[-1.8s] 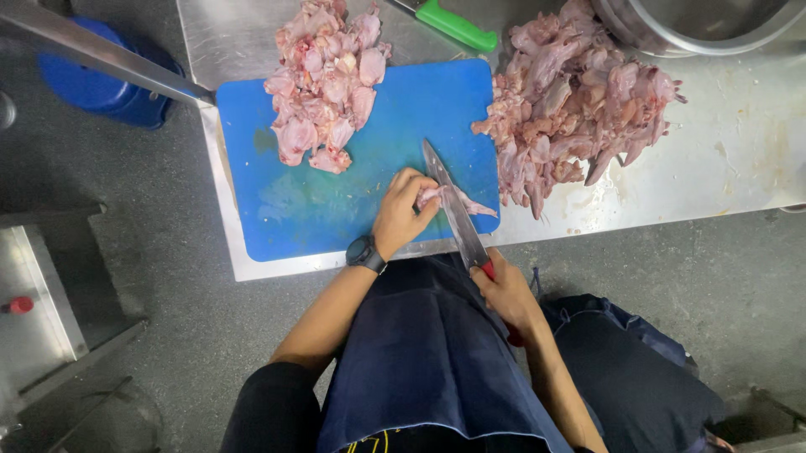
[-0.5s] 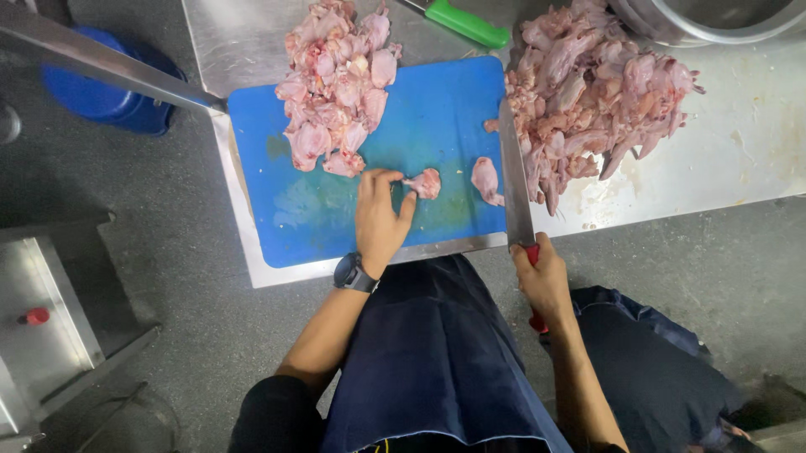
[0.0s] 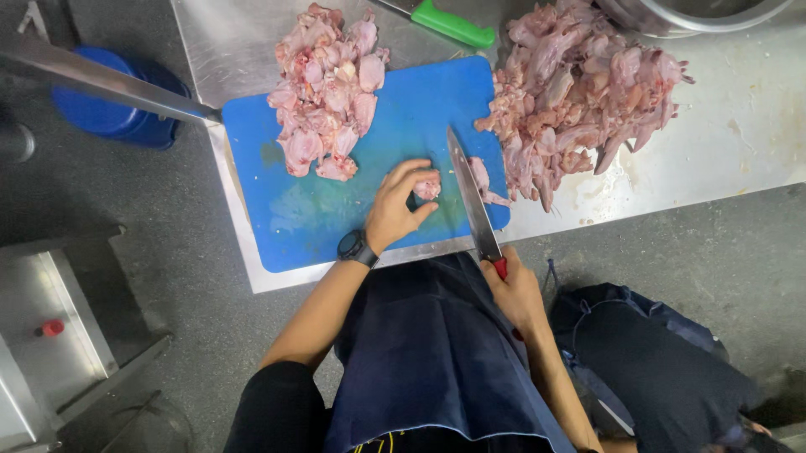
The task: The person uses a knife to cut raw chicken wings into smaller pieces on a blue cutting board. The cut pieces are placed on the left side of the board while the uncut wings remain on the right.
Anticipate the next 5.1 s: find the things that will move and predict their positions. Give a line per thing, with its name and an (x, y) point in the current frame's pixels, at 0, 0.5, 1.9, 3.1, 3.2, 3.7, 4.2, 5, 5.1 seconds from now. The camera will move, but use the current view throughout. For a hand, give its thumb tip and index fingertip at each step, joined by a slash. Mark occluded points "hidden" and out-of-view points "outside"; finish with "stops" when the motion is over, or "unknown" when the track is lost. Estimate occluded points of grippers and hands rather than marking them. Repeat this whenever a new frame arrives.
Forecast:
red-handled knife: (484, 229) (461, 217) (468, 232) (461, 225) (461, 226) (474, 257) (485, 212) (537, 225) (516, 231)
raw chicken wing flat: (479, 176) (479, 176) (479, 176) (479, 176) (479, 176) (479, 176) (479, 176) (472, 192) (455, 198)
left hand: (433, 206)/(432, 181) (428, 197)/(428, 190) (428, 192)/(423, 186) (429, 193)/(425, 188) (431, 193)/(426, 188) (422, 190)/(419, 186) (431, 197)/(424, 177) (469, 195)/(485, 182) (459, 207)/(460, 193)
right hand: (484, 261)/(492, 253) (472, 243)/(481, 238) (470, 259)/(480, 250) (466, 258)/(474, 250) (463, 250)/(473, 238) (482, 290)/(495, 284) (489, 244)/(498, 242) (522, 259)/(523, 257) (512, 265)/(515, 264)

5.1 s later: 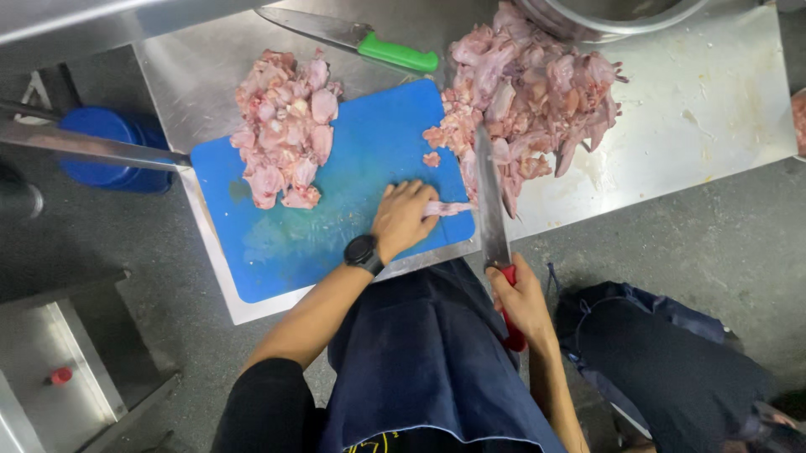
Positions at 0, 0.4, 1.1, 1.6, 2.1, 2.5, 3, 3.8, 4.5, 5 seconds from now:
red-handled knife: (492, 235) (468, 256) (449, 224) (509, 230) (493, 238) (496, 262) (495, 255) (473, 235) (435, 228) (439, 233)
raw chicken wing flat: (435, 208) (424, 213) (428, 214) (391, 198) (327, 127) hidden hidden hidden hidden hidden
raw chicken drumette: hidden hidden hidden hidden hidden hidden (450, 157) (423, 212) (410, 220) (410, 219)
raw chicken wing flat: hidden hidden hidden hidden hidden hidden (467, 153) (438, 206) (433, 200) (431, 200)
left hand: (434, 216)/(434, 202) (419, 222)/(417, 213) (426, 225)/(422, 221) (394, 212)/(392, 206) (360, 142)/(352, 118) (527, 108)/(512, 88) (455, 166)/(461, 137) (420, 223)/(421, 209) (417, 223)/(406, 209) (414, 225)/(407, 213)
right hand: (491, 270)/(495, 269) (475, 284)/(476, 288) (453, 251)/(465, 250) (516, 258)/(529, 261) (494, 269)/(503, 271) (498, 284)/(507, 282) (498, 278)/(504, 278) (476, 268)/(480, 265) (441, 249)/(451, 243) (446, 258)/(457, 250)

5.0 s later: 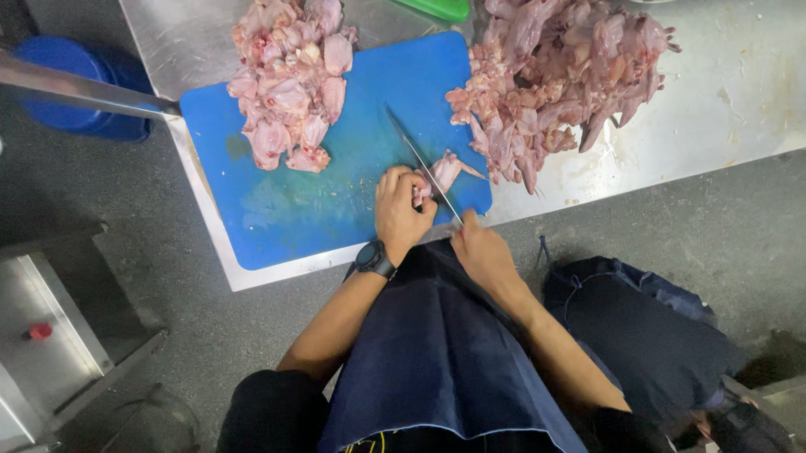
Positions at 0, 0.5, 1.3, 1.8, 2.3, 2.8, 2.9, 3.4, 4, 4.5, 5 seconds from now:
red-handled knife: (448, 205) (490, 199) (483, 204) (491, 212) (491, 194) (450, 197) (451, 199) (477, 247) (481, 207) (458, 210) (473, 232)
raw chicken drumette: (422, 190) (392, 191) (435, 184) (444, 189) (427, 183) (424, 185) (426, 187) (404, 172) (427, 184) (422, 186) (406, 169)
raw chicken wing flat: (446, 170) (475, 175) stops
left hand: (425, 196)/(420, 183) (400, 207)/(382, 180) (436, 189)/(439, 187) (442, 201)/(450, 195) (424, 207)/(427, 192) (422, 199)/(423, 191) (427, 198)/(428, 191) (410, 171)/(404, 169) (442, 203)/(427, 175) (427, 197)/(428, 191) (409, 179)/(406, 176)
right hand: (455, 231)/(466, 223) (491, 233)/(500, 230) (480, 237)/(488, 238) (486, 243)/(494, 244) (492, 234)/(495, 231) (462, 233)/(474, 225) (455, 228)/(467, 220) (484, 275)/(492, 265) (480, 239)/(490, 239) (465, 240)/(477, 233) (482, 260)/(495, 252)

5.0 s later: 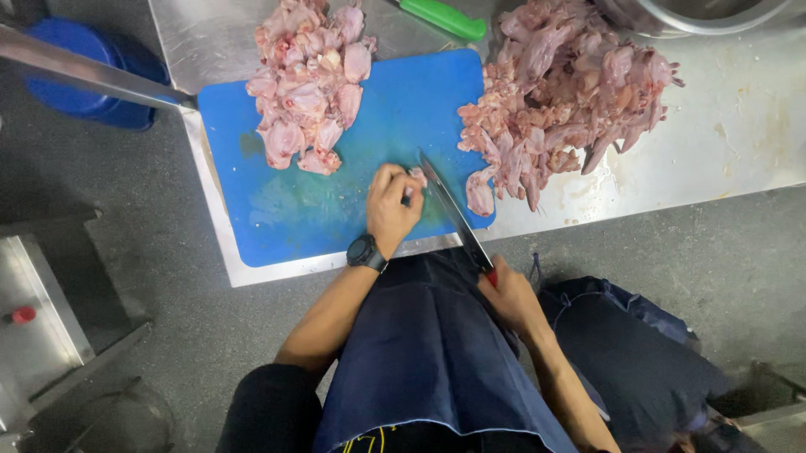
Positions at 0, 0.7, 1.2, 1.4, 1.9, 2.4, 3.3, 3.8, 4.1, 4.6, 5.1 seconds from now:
red-handled knife: (474, 248) (482, 225) (488, 222) (509, 218) (536, 229) (490, 238) (456, 206) (458, 221) (517, 241) (549, 222) (610, 219)
raw chicken drumette: (416, 180) (425, 199) (431, 197) (355, 140) hidden hidden hidden hidden hidden hidden hidden
raw chicken wing flat: (480, 193) (480, 193) (480, 193) (480, 193) (487, 183) (436, 162) (433, 186) (436, 198) (442, 198) (349, 93) hidden
left hand: (417, 191)/(415, 187) (429, 209)/(430, 198) (429, 202)/(439, 189) (361, 149)/(358, 124) (494, 197)/(508, 173) (428, 167)/(446, 163) (429, 197)/(429, 191) (429, 198)/(428, 193) (427, 201)/(442, 180) (363, 128)/(354, 76) (559, 70)/(558, 38)
right hand: (480, 276)/(493, 270) (482, 258)/(492, 258) (486, 259)/(492, 257) (501, 257)/(506, 259) (519, 263)/(518, 261) (489, 260)/(496, 256) (459, 234)/(467, 238) (457, 241)/(473, 243) (521, 266)/(535, 272) (536, 246)/(535, 250) (593, 244)/(590, 249)

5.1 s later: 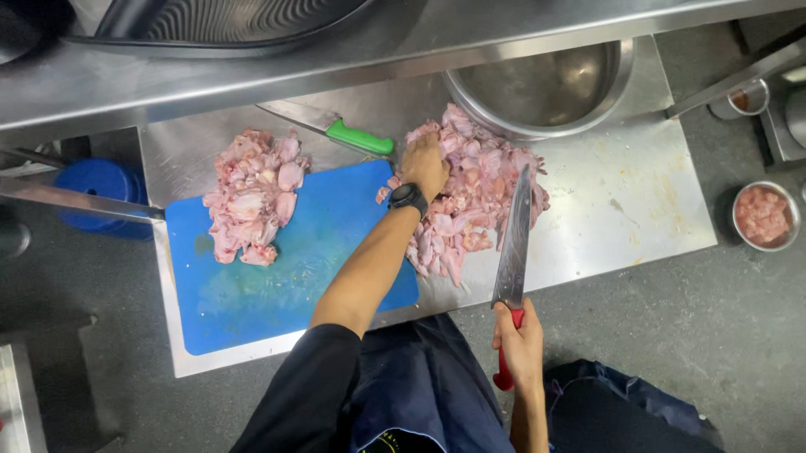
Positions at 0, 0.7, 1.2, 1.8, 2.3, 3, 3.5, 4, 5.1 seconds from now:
red-handled knife: (510, 279) (447, 246) (401, 292) (379, 307) (384, 327) (407, 269) (383, 291) (368, 288) (358, 289)
raw chicken drumette: hidden (364, 261) (338, 264) (319, 278) (321, 277) (307, 268) (329, 260) (305, 254) (315, 269)
raw chicken wing flat with tip: hidden (368, 229) (342, 251) (328, 246) (326, 257) (366, 231) (354, 236) stops
left hand: (446, 158)/(438, 135) (390, 294)/(380, 270) (342, 293)/(345, 269) (328, 282)/(322, 271) (329, 273)/(323, 268) (289, 273)/(279, 261) (337, 269)/(331, 252) (295, 253)/(289, 247) (315, 278)/(306, 271)
right hand: (499, 306)/(499, 310) (449, 279)/(456, 283) (404, 318)/(415, 321) (386, 337)/(396, 338) (381, 337)/(397, 330) (404, 295)/(416, 301) (383, 320)/(395, 318) (374, 314)/(388, 306) (364, 320)/(380, 319)

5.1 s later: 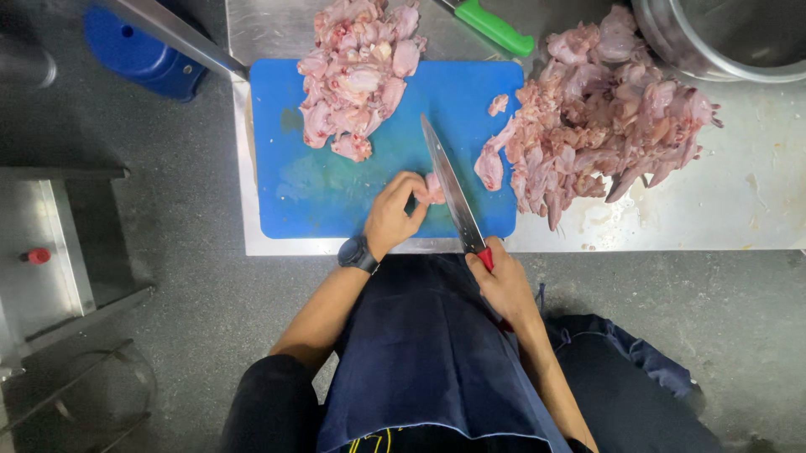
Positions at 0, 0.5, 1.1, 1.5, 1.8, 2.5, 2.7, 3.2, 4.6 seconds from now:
red-handled knife: (465, 220) (464, 233) (441, 197) (452, 216) (459, 211) (462, 219) (462, 222) (463, 216) (494, 236)
left hand: (428, 200)/(424, 190) (423, 194)/(424, 187) (419, 193)/(423, 189) (419, 195)/(421, 194) (407, 211)/(409, 201) (429, 196)/(429, 183) (429, 194)/(430, 188) (424, 192)/(426, 188) (441, 198)/(437, 181)
right hand: (469, 255)/(481, 256) (468, 260)/(477, 255) (445, 227)/(456, 226) (455, 239)/(468, 229) (467, 241)/(481, 234) (472, 251)/(486, 248) (469, 249)/(482, 243) (475, 238)/(486, 233) (494, 269)/(505, 260)

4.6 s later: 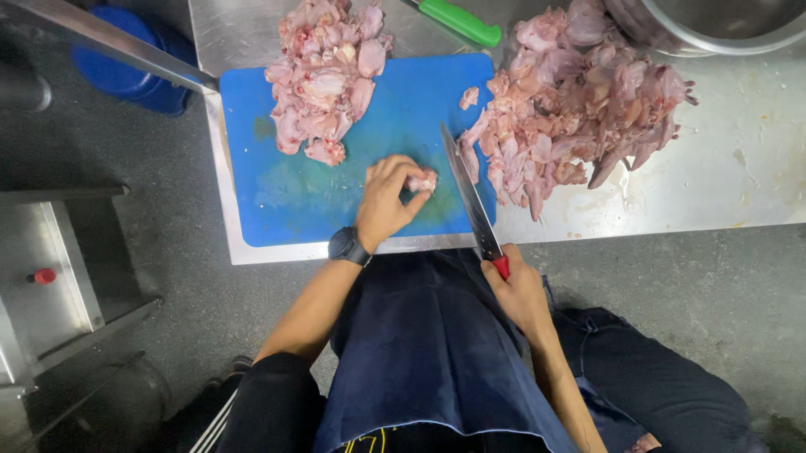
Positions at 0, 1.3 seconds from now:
red-handled knife: (484, 228) (486, 260)
right hand: (486, 261)/(497, 251) (492, 286)/(501, 281)

